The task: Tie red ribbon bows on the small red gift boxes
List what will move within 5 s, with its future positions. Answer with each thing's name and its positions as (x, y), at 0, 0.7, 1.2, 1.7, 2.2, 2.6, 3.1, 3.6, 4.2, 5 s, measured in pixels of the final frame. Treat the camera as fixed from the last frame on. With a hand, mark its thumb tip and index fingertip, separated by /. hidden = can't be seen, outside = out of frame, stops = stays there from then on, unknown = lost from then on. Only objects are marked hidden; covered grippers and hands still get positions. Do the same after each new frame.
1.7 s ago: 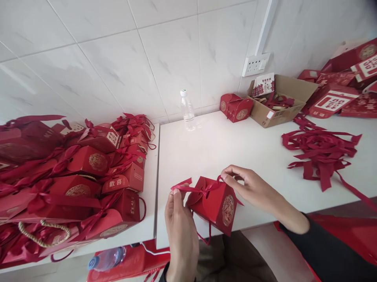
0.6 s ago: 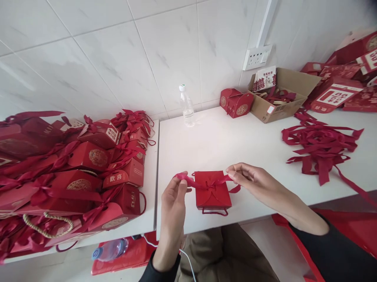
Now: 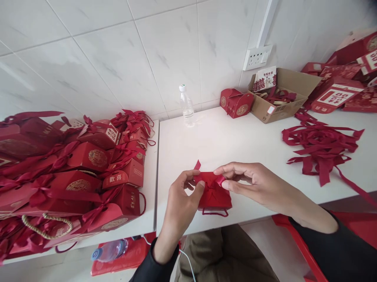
red satin ribbon: (211, 183) (206, 179) (203, 180) (206, 173) (205, 185) (208, 178) (210, 178) (212, 178) stops
left hand: (201, 179)/(200, 174) (200, 178)/(203, 174) (206, 180)/(209, 177) (207, 174)/(214, 179) (217, 182)/(221, 187) (214, 179)/(215, 195) (212, 176)/(215, 197) (206, 173)/(216, 179) (210, 174)/(217, 179) (205, 187)/(211, 187)
right hand: (221, 180)/(214, 178) (209, 178)/(202, 172) (210, 173)/(207, 177) (213, 178)/(208, 183) (211, 175)/(208, 180) (215, 173)/(205, 172) (216, 175)/(205, 167) (218, 181)/(208, 172) (218, 179)/(213, 180) (216, 177)/(207, 177)

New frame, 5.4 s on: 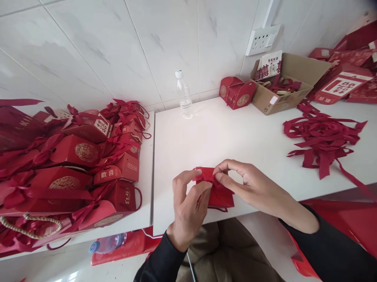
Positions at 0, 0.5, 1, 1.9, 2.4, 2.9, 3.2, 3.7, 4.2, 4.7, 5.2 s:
red satin ribbon: (211, 179) (213, 186) (214, 186) (216, 187) (214, 188) (214, 188) (213, 188) (214, 189) (219, 190) (215, 190) (212, 189)
left hand: (203, 184)/(210, 185) (202, 206)/(208, 208) (186, 205)/(191, 198) (189, 163)/(190, 166) (207, 176)/(211, 174) (200, 172)/(203, 174) (197, 170)/(198, 173) (199, 183)/(203, 167) (208, 192)/(214, 176) (197, 177)/(199, 181) (192, 190)/(192, 197)
right hand: (216, 173)/(212, 179) (226, 166)/(223, 172) (229, 165)/(225, 164) (240, 191)/(236, 190) (221, 206)/(221, 197) (228, 199)/(227, 201) (231, 198)/(231, 201) (238, 194)/(233, 183) (258, 185)/(256, 179) (232, 195)/(231, 197) (231, 193)/(228, 193)

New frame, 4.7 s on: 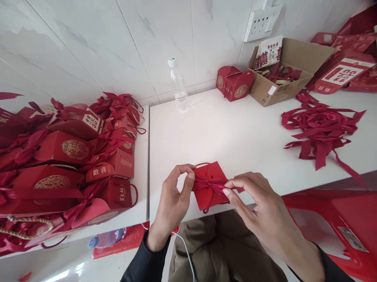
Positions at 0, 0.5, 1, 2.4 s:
left hand: (193, 172)/(195, 176) (187, 185)/(187, 192) (187, 174)/(189, 178) (196, 181)/(195, 174)
right hand: (228, 189)/(227, 191) (227, 187)/(225, 187) (228, 188)/(226, 190) (236, 185)/(233, 177)

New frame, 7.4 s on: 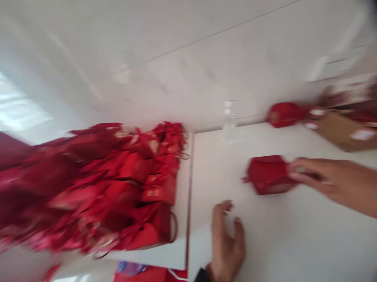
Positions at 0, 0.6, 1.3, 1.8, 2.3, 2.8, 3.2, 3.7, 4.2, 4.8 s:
small red gift box: (270, 175) (248, 204) (259, 210) (259, 210) (259, 210) (266, 209) (269, 215) (270, 217) (271, 216) (263, 218)
red satin ribbon: hidden outside (330, 233) outside outside outside outside (345, 275) (339, 271) outside
left hand: (234, 219)/(230, 204) (255, 224)/(221, 188) (267, 245)/(253, 216) (304, 263)/(316, 281) (326, 279)/(328, 279) (276, 209)/(273, 199) (275, 217)/(275, 206) (265, 204)/(271, 199) (268, 202)/(272, 203) (253, 215)/(240, 193)
right hand: (276, 179)/(265, 183) outside (341, 252)/(317, 236) outside (335, 247)/(326, 267) (300, 213)/(310, 232) (297, 209)/(294, 224) (296, 209)/(300, 224) (290, 205)/(288, 216) (264, 201)/(266, 210)

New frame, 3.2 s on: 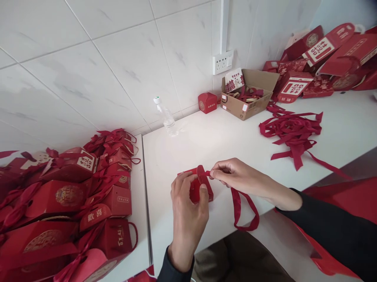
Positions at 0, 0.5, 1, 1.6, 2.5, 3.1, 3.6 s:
small red gift box: (199, 185) (200, 186) (200, 185) (195, 190) (194, 192) (194, 190) (194, 188)
red satin ribbon: (240, 206) (237, 201) (234, 200) (230, 216) (227, 214) (227, 213) (173, 181)
left hand: (201, 184)/(202, 176) (194, 178)/(200, 172) (196, 176)/(200, 175) (188, 191)/(177, 178) (175, 182)/(179, 188) (180, 181)/(184, 188) (141, 178)/(145, 186)
right hand: (210, 172)/(213, 184) (211, 172)/(216, 181) (207, 171)/(210, 180) (191, 176)/(195, 182) (184, 179)/(186, 184) (185, 177)/(186, 184) (215, 171)/(214, 169)

